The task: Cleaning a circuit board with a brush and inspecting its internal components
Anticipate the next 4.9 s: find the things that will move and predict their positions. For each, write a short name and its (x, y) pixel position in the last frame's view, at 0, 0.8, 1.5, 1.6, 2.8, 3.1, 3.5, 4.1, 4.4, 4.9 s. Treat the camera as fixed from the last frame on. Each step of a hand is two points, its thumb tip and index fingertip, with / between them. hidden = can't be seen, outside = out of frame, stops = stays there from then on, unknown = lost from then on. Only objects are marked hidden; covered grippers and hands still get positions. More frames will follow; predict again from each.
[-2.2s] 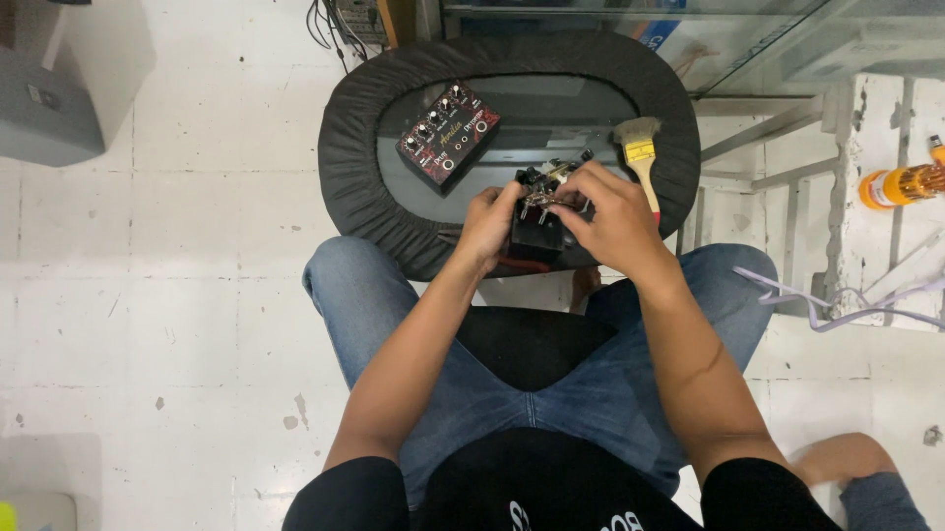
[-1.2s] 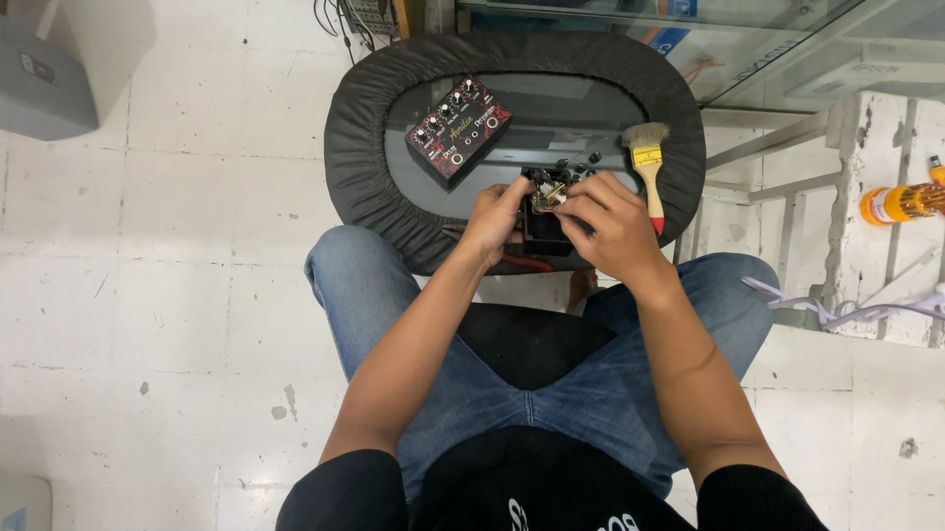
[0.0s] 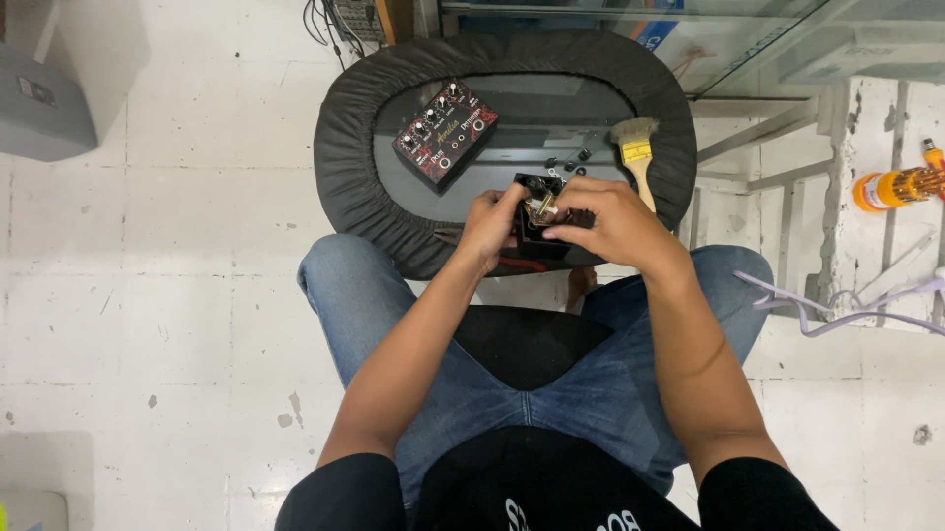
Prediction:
open black pedal enclosure with circuit board: (540, 215) (538, 209) (546, 187) (544, 188) (530, 177) (542, 175) (555, 187) (564, 204) (559, 203) (530, 192)
left hand: (532, 188)/(522, 201) (528, 185)/(512, 186) (516, 181)/(504, 151) (516, 188)/(502, 152) (500, 179)/(486, 142) (532, 201)/(497, 132) (542, 205)/(517, 137) (550, 222)/(549, 166) (534, 211)/(538, 165) (510, 191)/(507, 147)
right hand: (545, 231)/(556, 222) (553, 238)/(544, 214) (571, 194)/(583, 181) (572, 190)/(587, 179) (560, 182)/(563, 166) (570, 176)/(575, 155) (581, 181)/(608, 148) (571, 197)/(596, 176) (546, 204)/(594, 159) (557, 215)/(575, 170)

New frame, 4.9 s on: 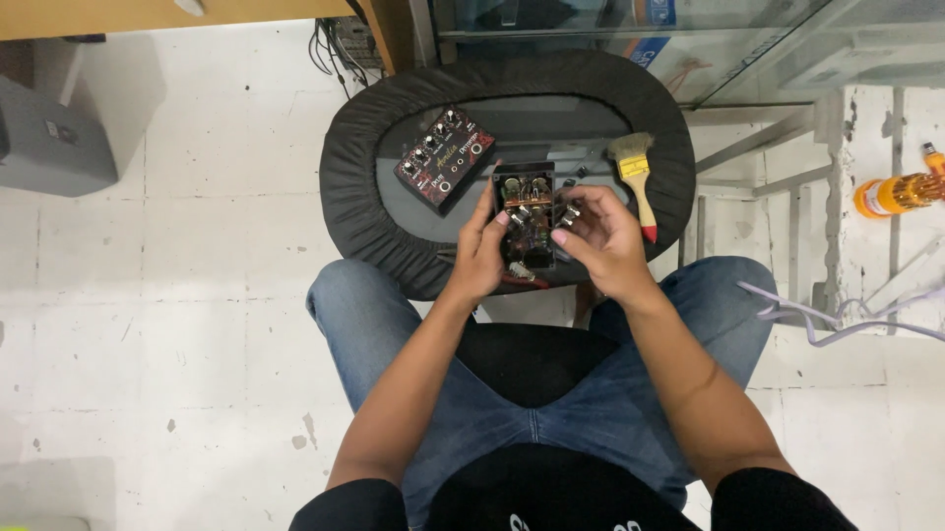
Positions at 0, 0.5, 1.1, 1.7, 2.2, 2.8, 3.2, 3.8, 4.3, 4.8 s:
open black pedal enclosure with circuit board: (526, 214) (518, 205) (521, 192) (526, 198) (531, 205) (537, 212) (516, 204) (533, 208) stops
left hand: (506, 214)/(501, 171) (499, 202)/(483, 168) (505, 208)/(479, 170) (506, 206)/(484, 172) (508, 206)/(492, 172) (515, 209)/(498, 173) (498, 198)/(475, 167) (514, 208)/(485, 168) (516, 212)/(492, 172) (512, 216)/(492, 182)
right hand: (553, 235)/(568, 190) (543, 227)/(581, 182) (530, 222)/(545, 200) (531, 219)/(551, 200) (528, 222)/(554, 215) (524, 221)/(558, 222) (544, 220)/(562, 217) (542, 214)/(553, 186) (546, 214)/(551, 190) (542, 214)/(555, 204)

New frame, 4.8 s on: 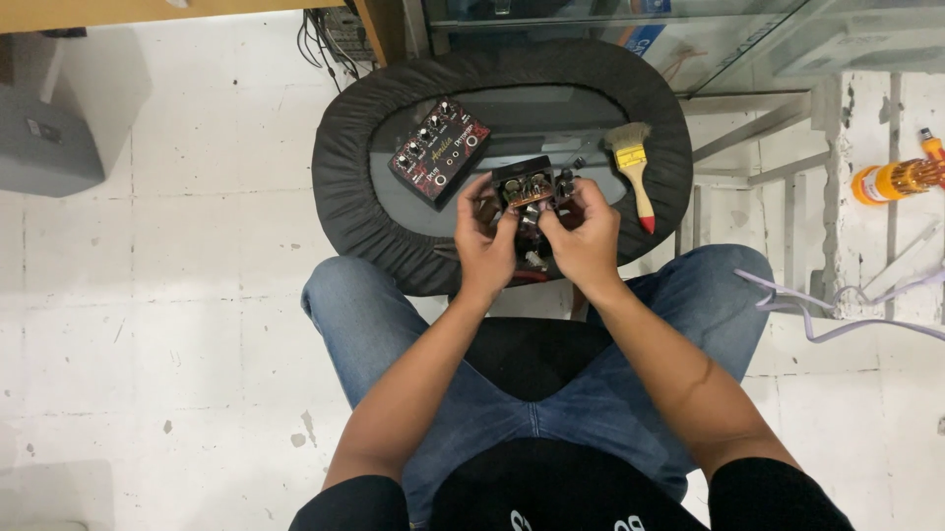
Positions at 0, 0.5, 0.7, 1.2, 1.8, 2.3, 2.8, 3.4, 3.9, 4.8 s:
open black pedal enclosure with circuit board: (529, 207) (518, 218) (518, 220) (530, 224) (525, 223) (536, 227) stops
left hand: (510, 209)/(489, 175) (500, 202)/(494, 174) (493, 197)/(492, 172) (516, 203)/(513, 179) (511, 200)/(507, 178) (524, 206)/(520, 180) (529, 212)/(526, 175) (517, 204)/(520, 177) (528, 219)/(519, 171) (528, 214)/(519, 175)
right hand: (541, 206)/(554, 196) (533, 216)/(548, 189) (529, 229)/(540, 179) (546, 201)/(551, 175) (543, 203)/(544, 175) (551, 195)/(552, 173) (546, 224)/(555, 169) (540, 213)/(550, 170) stops

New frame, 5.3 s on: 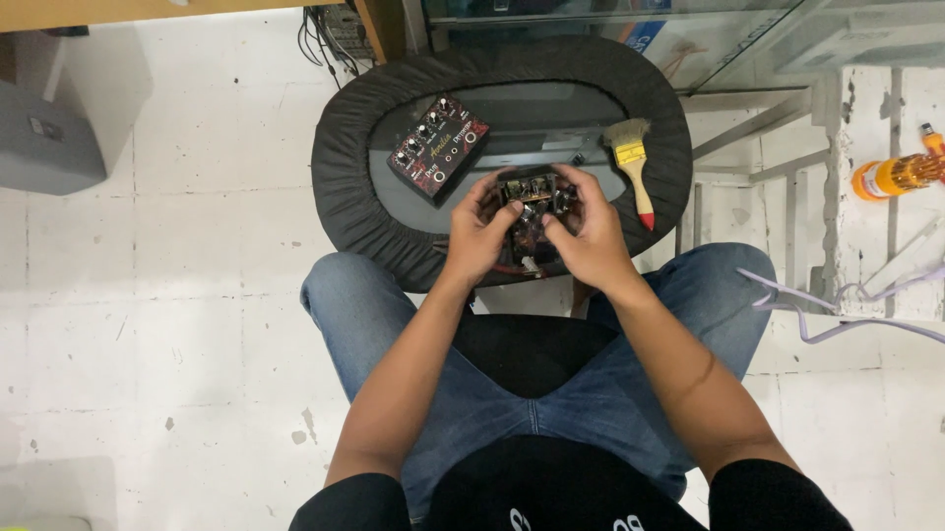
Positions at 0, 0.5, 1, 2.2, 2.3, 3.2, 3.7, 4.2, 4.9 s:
left hand: (522, 203)/(511, 168) (522, 211)/(515, 165) (516, 226)/(515, 166) (514, 214)/(507, 159) (513, 213)/(506, 158) (501, 202)/(490, 150) (498, 200)/(491, 151) (495, 189)/(497, 158) (510, 186)/(506, 167)
right hand: (545, 218)/(556, 164) (548, 221)/(555, 165) (554, 219)/(554, 165) (552, 208)/(561, 167) (550, 207)/(559, 167) (533, 237)/(548, 168) (533, 239)/(550, 168) (542, 227)/(560, 168) (537, 218)/(539, 188)

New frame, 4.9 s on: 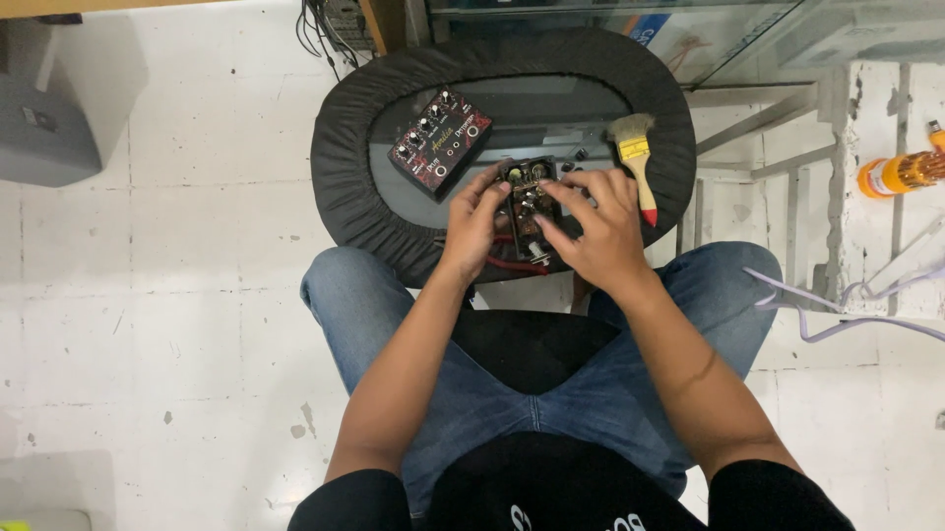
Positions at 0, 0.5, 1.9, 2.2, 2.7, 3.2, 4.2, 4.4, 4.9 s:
open black pedal enclosure with circuit board: (532, 208) (536, 209) (548, 221) (547, 221) (540, 216) (538, 200) (541, 191) stops
left hand: (513, 182)/(508, 162) (519, 185)/(513, 159) (521, 196)/(526, 169) (517, 192)/(525, 168) (510, 182)/(517, 164) (506, 174)/(503, 158) (513, 189)/(502, 152) (517, 192)/(508, 151) (521, 194)/(512, 152)
right hand: (540, 213)/(543, 184) (539, 210)/(545, 188) (554, 200)/(539, 187) (538, 220)/(537, 208) (536, 222)/(539, 197) (527, 208)/(537, 192) (544, 204)/(545, 187) (546, 199)/(546, 187) (548, 197)/(551, 192)

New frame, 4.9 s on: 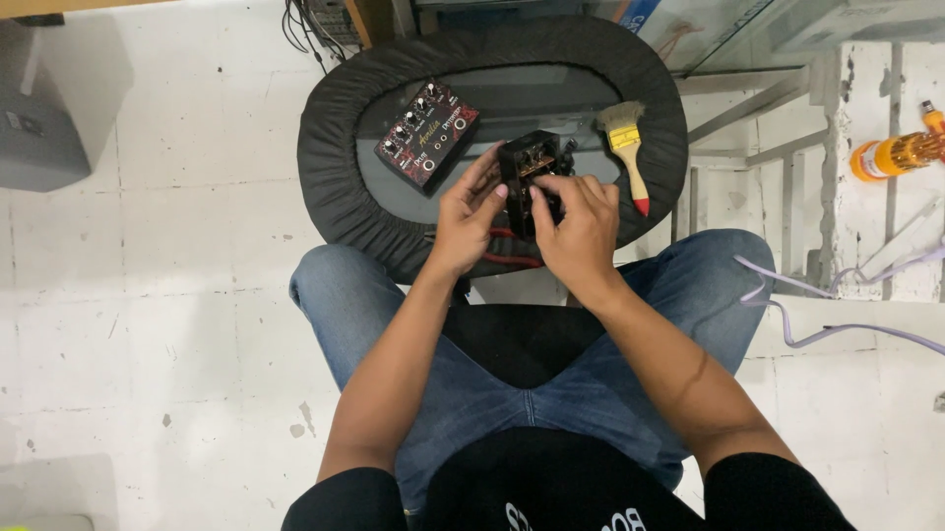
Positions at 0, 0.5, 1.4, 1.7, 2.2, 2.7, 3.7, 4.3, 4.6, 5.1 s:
open black pedal enclosure with circuit board: (534, 186) (533, 187) (520, 183) (517, 186) (511, 187) (510, 190) (509, 189) (504, 188) (505, 184) (504, 172)
left hand: (509, 186)/(498, 144) (506, 196)/(496, 149) (495, 187)/(471, 141) (505, 180)/(480, 133) (503, 175)/(478, 135) (501, 177)/(477, 140) (503, 192)/(483, 137) (487, 180)/(469, 138) (487, 171)/(468, 140) (495, 172)/(460, 145)
right hand: (535, 189)/(537, 184) (533, 188)/(533, 184) (543, 180)/(554, 168) (546, 181)/(563, 166) (541, 185)/(563, 159) (517, 195)/(518, 190) (508, 210)/(506, 204) (549, 179)/(560, 152) (540, 184)/(548, 156) (533, 184)/(533, 169)

